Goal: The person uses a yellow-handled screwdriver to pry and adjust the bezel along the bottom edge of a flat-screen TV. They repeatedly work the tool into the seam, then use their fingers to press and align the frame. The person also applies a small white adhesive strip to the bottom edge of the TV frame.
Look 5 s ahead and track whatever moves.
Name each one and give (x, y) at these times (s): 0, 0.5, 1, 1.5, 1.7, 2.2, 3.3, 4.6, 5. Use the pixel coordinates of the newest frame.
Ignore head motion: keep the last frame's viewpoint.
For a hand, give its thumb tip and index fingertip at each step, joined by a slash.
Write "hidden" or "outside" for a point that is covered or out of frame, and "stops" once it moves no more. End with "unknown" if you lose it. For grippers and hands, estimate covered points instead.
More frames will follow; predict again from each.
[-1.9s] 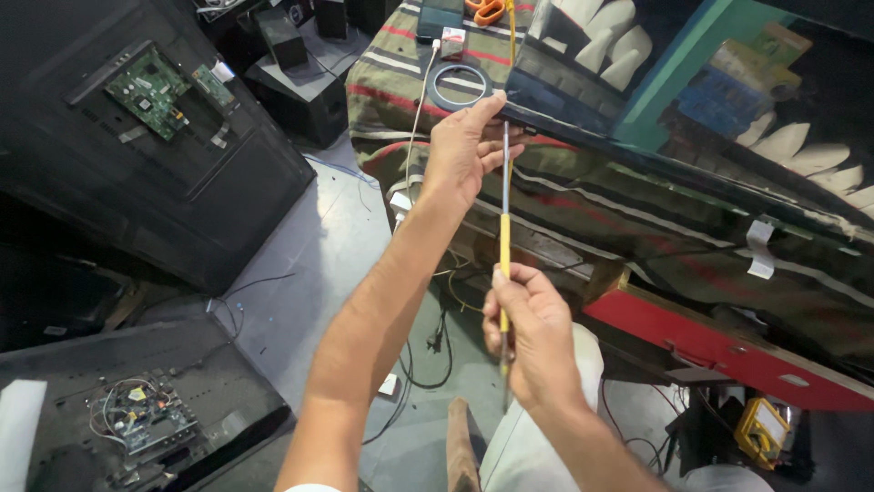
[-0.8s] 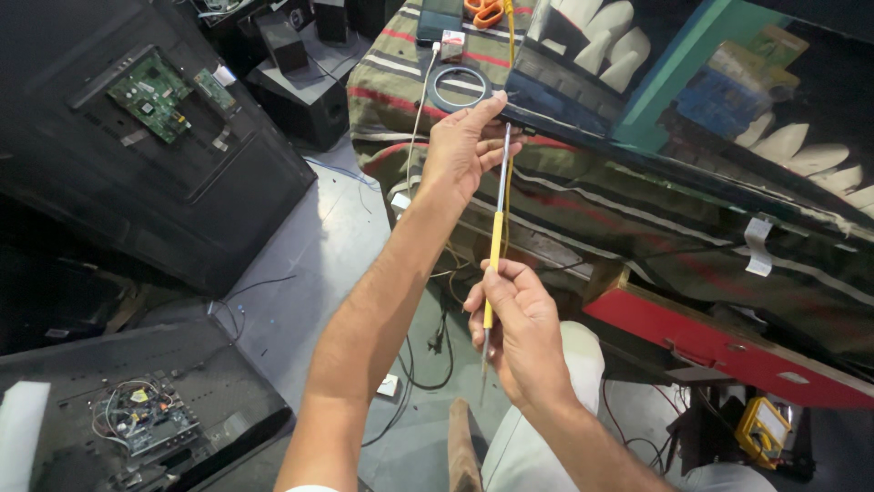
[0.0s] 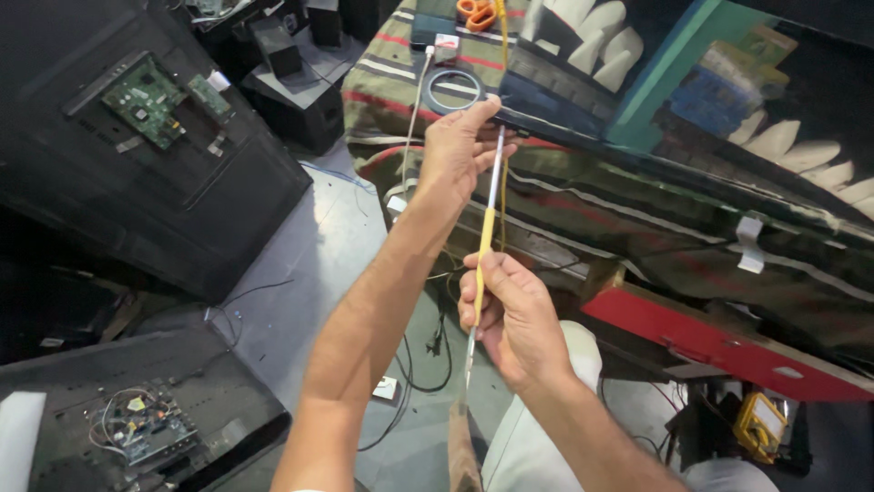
yellow-handled screwdriver: (485, 253) (677, 355) (737, 316) hidden hidden hidden hidden hidden hidden
small white flat ribbon strip: (750, 245) (750, 245) (750, 245) (753, 261) (768, 263) (768, 247) (777, 246) stops
left hand: (492, 99)/(497, 110) (464, 123)/(481, 144) (686, 288)/(697, 269) (740, 273)/(758, 257) (749, 270)/(764, 258) (761, 252)/(760, 260) (766, 234)/(759, 237) (764, 229)/(761, 231) (761, 229)/(759, 233)
right hand: (491, 257)/(473, 264) (692, 372)/(693, 364) (754, 335)/(752, 318) (785, 302)/(791, 288) (782, 285)/(789, 266) (785, 259)/(775, 254) (792, 254)/(784, 253) (787, 255)/(783, 246) (790, 252)/(788, 242)

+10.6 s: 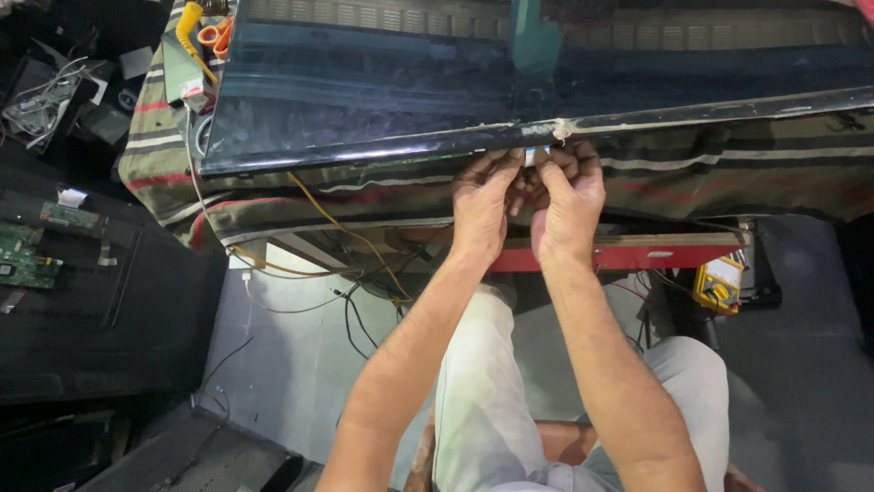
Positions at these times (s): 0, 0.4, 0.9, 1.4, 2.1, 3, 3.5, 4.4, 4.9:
left hand: (516, 155)/(521, 148) (516, 155)/(521, 150) (517, 156)/(520, 149) (516, 159)/(519, 153) (520, 155)/(525, 157) (516, 155)/(527, 156) (514, 154)/(519, 160) (516, 153)/(514, 145) (503, 164)/(499, 142)
right hand: (541, 154)/(567, 136) (542, 153)/(566, 133) (545, 158)/(566, 142) (545, 153)/(566, 139) (546, 158)/(555, 150) (548, 151)/(551, 157) (547, 167)/(545, 152) (564, 160)/(567, 148) (569, 156)/(572, 142)

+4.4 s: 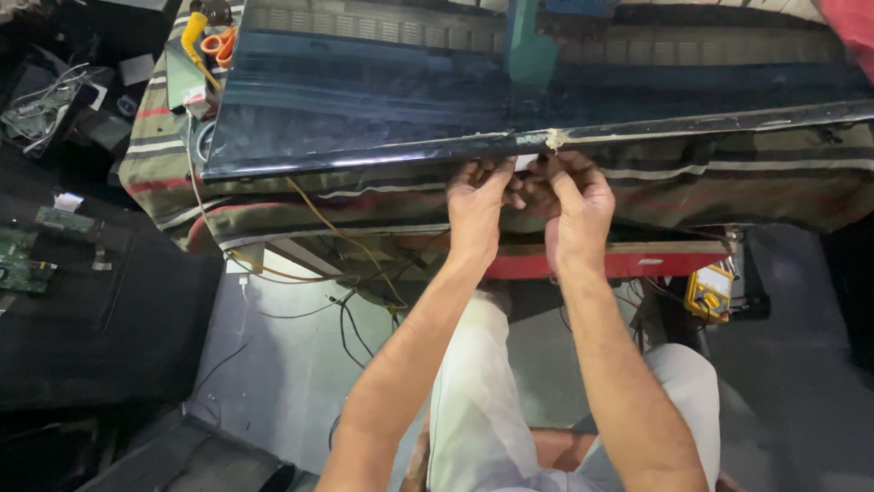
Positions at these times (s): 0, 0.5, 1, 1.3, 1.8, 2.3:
left hand: (510, 161)/(508, 154) (498, 172)/(494, 151) (457, 205)/(460, 185) (352, 247)/(361, 244) (300, 257)/(318, 263) (154, 181)/(151, 179)
right hand: (556, 168)/(559, 156) (561, 164)/(564, 151) (636, 203)/(627, 190) (797, 251)/(773, 255) outside outside

